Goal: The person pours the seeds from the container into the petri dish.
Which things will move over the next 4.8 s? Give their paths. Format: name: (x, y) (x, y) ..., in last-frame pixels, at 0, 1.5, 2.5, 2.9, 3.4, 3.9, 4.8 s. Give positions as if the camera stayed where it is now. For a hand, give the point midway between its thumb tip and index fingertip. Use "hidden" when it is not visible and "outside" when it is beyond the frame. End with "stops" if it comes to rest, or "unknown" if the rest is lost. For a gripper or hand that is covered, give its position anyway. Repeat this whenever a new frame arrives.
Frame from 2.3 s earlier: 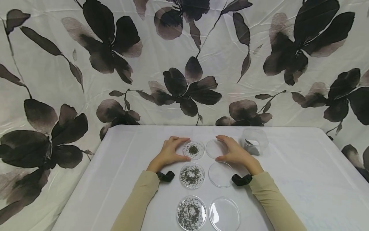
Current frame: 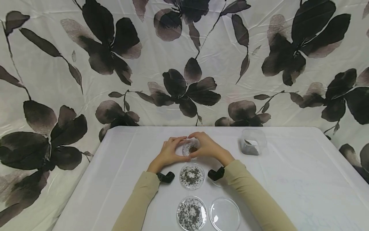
left hand: (183, 147) (183, 147) (182, 146) (182, 148) (175, 152) (173, 166) (183, 174)
right hand: (183, 146) (181, 151) (181, 151) (182, 149) (193, 144) (211, 154) (216, 173)

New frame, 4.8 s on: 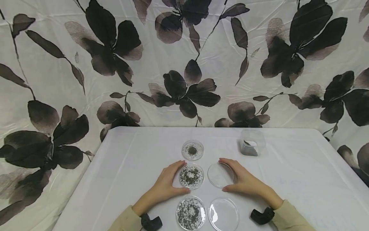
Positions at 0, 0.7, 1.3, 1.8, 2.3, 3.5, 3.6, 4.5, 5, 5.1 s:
medium clear petri dish lid: (221, 175) (218, 174) (217, 173) (208, 169) (195, 172) (190, 176) stops
left hand: (182, 174) (184, 174) (184, 174) (183, 174) (183, 175) (181, 174) (181, 174) (176, 177) (169, 190) (169, 193)
right hand: (215, 173) (211, 172) (208, 167) (199, 165) (187, 167) (180, 180) (180, 180) (186, 174) (208, 175) (212, 178)

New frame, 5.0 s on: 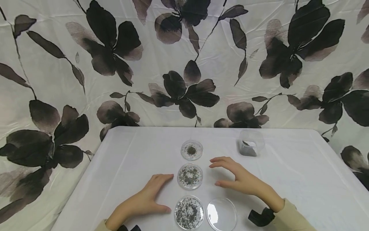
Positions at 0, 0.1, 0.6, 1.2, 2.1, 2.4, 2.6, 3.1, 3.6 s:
large clear petri dish lid: (222, 214) (222, 214) (222, 214) (221, 212) (221, 213) (220, 212) (217, 211) (207, 208) (192, 210)
left hand: (168, 190) (168, 193) (175, 204) (180, 209) stops
right hand: (207, 174) (211, 177) (221, 204) (213, 209) (213, 206) (211, 203) (207, 203) (198, 199) (185, 202)

